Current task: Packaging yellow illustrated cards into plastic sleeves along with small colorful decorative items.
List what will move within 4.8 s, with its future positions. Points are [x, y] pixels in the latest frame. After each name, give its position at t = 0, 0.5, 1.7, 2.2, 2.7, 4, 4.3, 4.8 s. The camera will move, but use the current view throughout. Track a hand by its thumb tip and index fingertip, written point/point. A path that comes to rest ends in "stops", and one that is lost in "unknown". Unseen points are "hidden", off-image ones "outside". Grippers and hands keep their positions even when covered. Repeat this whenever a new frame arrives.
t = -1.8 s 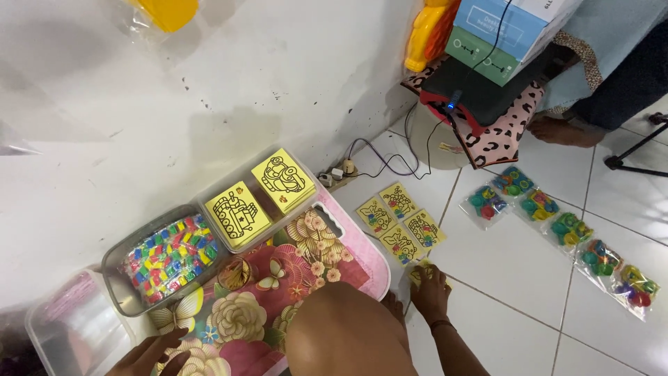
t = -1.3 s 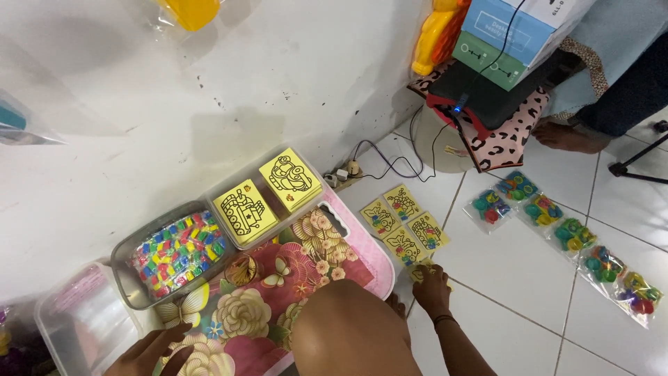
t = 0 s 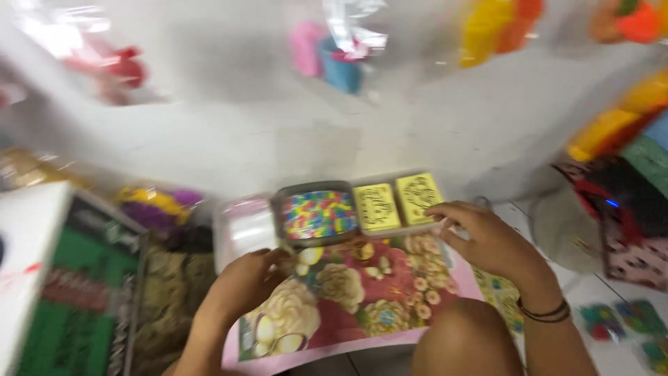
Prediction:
clear plastic sleeve: hidden hidden [240, 229] [258, 254] [315, 255] [326, 252] [325, 248] [321, 246]
left hand: [285, 274]/[287, 260] [268, 253]/[258, 244] [234, 234]/[239, 222] [250, 248]/[260, 234] [299, 266]/[301, 258] [319, 264]/[320, 254] [310, 257]/[306, 260] [308, 256]/[304, 255]
right hand: [438, 231]/[433, 213] [340, 309]/[343, 302] [337, 316]/[334, 299] [329, 275]/[316, 258] [338, 271]/[339, 257] [339, 249]/[337, 229] [346, 236]/[343, 232] [342, 244]/[339, 235]

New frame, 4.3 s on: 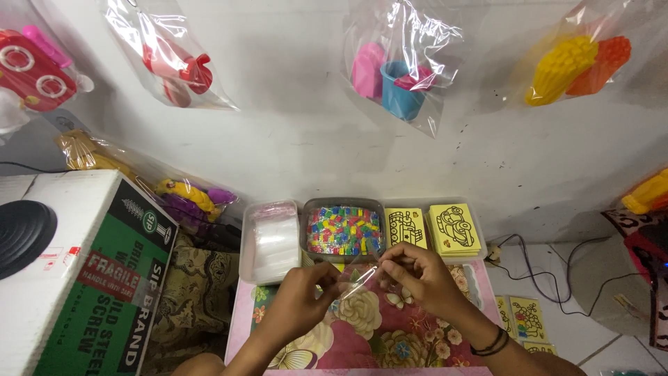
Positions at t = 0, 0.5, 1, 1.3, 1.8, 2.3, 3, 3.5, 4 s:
left hand: [345, 287]/[339, 290] [343, 286]/[339, 285] [347, 296]/[345, 286] [358, 320]/[350, 291] [359, 311]/[362, 302] [335, 291]/[328, 287] [331, 289]/[326, 286] stops
right hand: [384, 270]/[380, 264] [381, 279]/[378, 269] [377, 297]/[365, 285] [382, 288]/[397, 296] [377, 303]/[385, 309] [414, 255]/[399, 253] [419, 272]/[412, 251] [417, 260]/[417, 245] [428, 233]/[430, 228]

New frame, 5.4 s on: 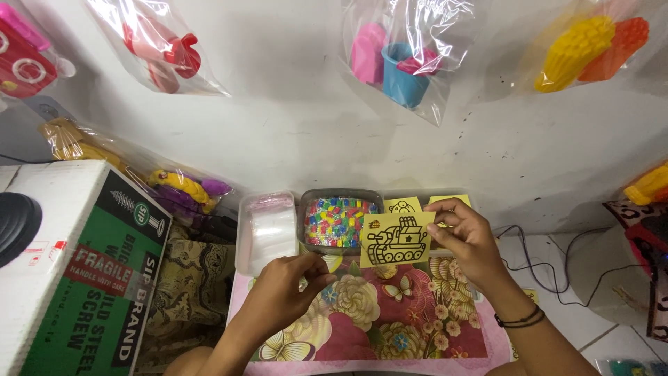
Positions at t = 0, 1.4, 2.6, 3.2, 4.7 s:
clear plastic sleeve: [350, 274] [365, 275] [354, 296] [352, 301] [331, 254]
yellow card with tank drawing: [397, 239] [368, 279] [347, 305] [344, 311] [322, 260]
left hand: [331, 281]/[322, 281] [341, 285]/[331, 287] [346, 282]/[342, 283] [347, 283]/[346, 282] [303, 272]/[306, 243]
right hand: [429, 232]/[425, 210] [395, 262]/[391, 253] [380, 287]/[367, 272] [376, 294]/[364, 276] [396, 292]/[398, 276]

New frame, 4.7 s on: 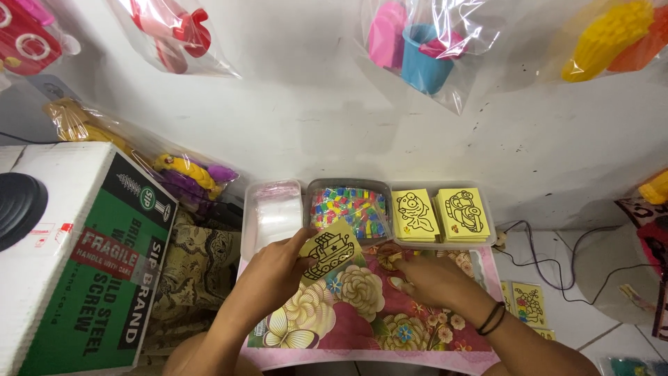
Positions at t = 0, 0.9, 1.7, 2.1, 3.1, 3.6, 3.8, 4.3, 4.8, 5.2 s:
clear plastic sleeve: [339, 245] [344, 249] [371, 278] [373, 275] [354, 257] [323, 238] [323, 240] [324, 244] [327, 243] [345, 267]
yellow card with tank drawing: [331, 251] [334, 254] [362, 282] [365, 278] [349, 259] [315, 243] [315, 244] [318, 247] [319, 246] [337, 271]
strip of small colorful pieces: hidden hidden hidden hidden hidden hidden hidden [370, 217] [380, 211] [401, 245]
left hand: [310, 262]/[314, 234] [313, 265]/[317, 238] [342, 287]/[341, 267] [345, 284]/[342, 268] [330, 269]/[333, 246] [294, 251]/[292, 233] [296, 253]/[293, 234] [297, 254]/[296, 237] [299, 256]/[298, 238] [317, 277]/[320, 253]
right hand: [402, 286]/[405, 270] [411, 248]/[408, 250] [401, 275]/[398, 272] [400, 274]/[396, 265] [437, 228]/[389, 243] [385, 233]/[384, 225] [379, 231]/[379, 232] [385, 230]/[381, 237] [394, 215]/[395, 210] [412, 242]/[410, 227]

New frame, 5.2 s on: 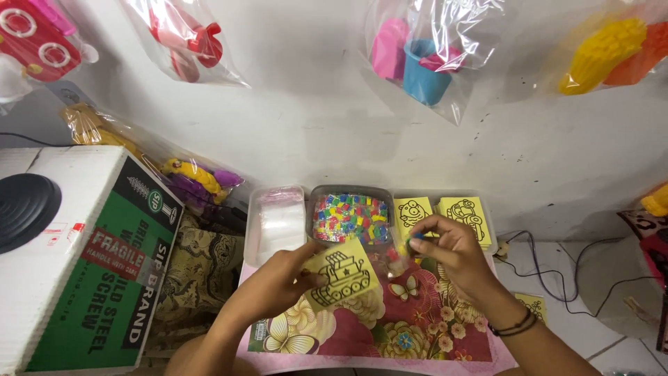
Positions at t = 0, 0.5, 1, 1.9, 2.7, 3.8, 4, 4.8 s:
clear plastic sleeve: [348, 272] [362, 292] [364, 297] [369, 304] [368, 287] [363, 279] [361, 276] [363, 257]
yellow card with tank drawing: [340, 275] [355, 295] [359, 300] [362, 305] [362, 289] [364, 284] [363, 279] [363, 258]
strip of small colorful pieces: [403, 251] [377, 276] [370, 287] [359, 298] [357, 284] [359, 288] [357, 286] [363, 294]
left hand: [320, 281]/[323, 257] [340, 293]/[337, 280] [346, 290]/[350, 283] [351, 304]/[350, 280] [347, 293]/[344, 278] [336, 261]/[323, 235] [329, 258]/[328, 253] [338, 260]/[335, 258]
right hand: [414, 248]/[412, 233] [392, 273]/[397, 260] [382, 285]/[381, 250] [378, 297]/[379, 289] [412, 249]/[416, 254] [389, 270]/[387, 258] [393, 268]/[407, 225] [392, 266]/[385, 260]

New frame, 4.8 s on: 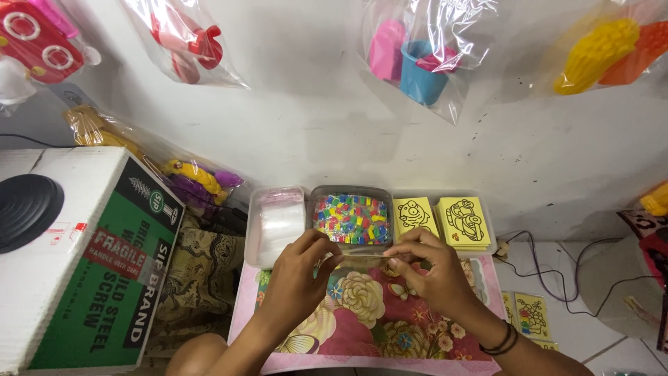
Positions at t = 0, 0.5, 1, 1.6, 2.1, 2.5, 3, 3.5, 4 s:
clear plastic sleeve: [364, 256] [372, 288] [379, 286] [377, 292] [379, 287] [376, 278] [390, 265] [427, 250] [572, 269]
yellow card with tank drawing: [364, 257] [373, 289] [382, 286] [380, 293] [381, 287] [378, 278] [393, 265] [428, 250] [575, 270]
strip of small colorful pieces: [364, 293] [368, 298] [376, 296] [374, 305] [374, 298] [373, 290] [390, 277] [420, 262] [566, 285]
left hand: [340, 259]/[337, 256] [339, 263]/[332, 267] [341, 252]/[334, 236] [344, 266]/[341, 240] [352, 275]/[359, 265] [346, 271]/[354, 255] [350, 269]/[346, 232] [351, 270]/[350, 239] [352, 281]/[354, 256]
right hand: [393, 265]/[387, 259] [395, 265]/[389, 258] [402, 257]/[396, 248] [398, 261]/[392, 253] [401, 258]/[394, 248] [393, 270]/[389, 228] [410, 254]/[411, 219] [447, 242]/[449, 227] [609, 266]/[613, 252]

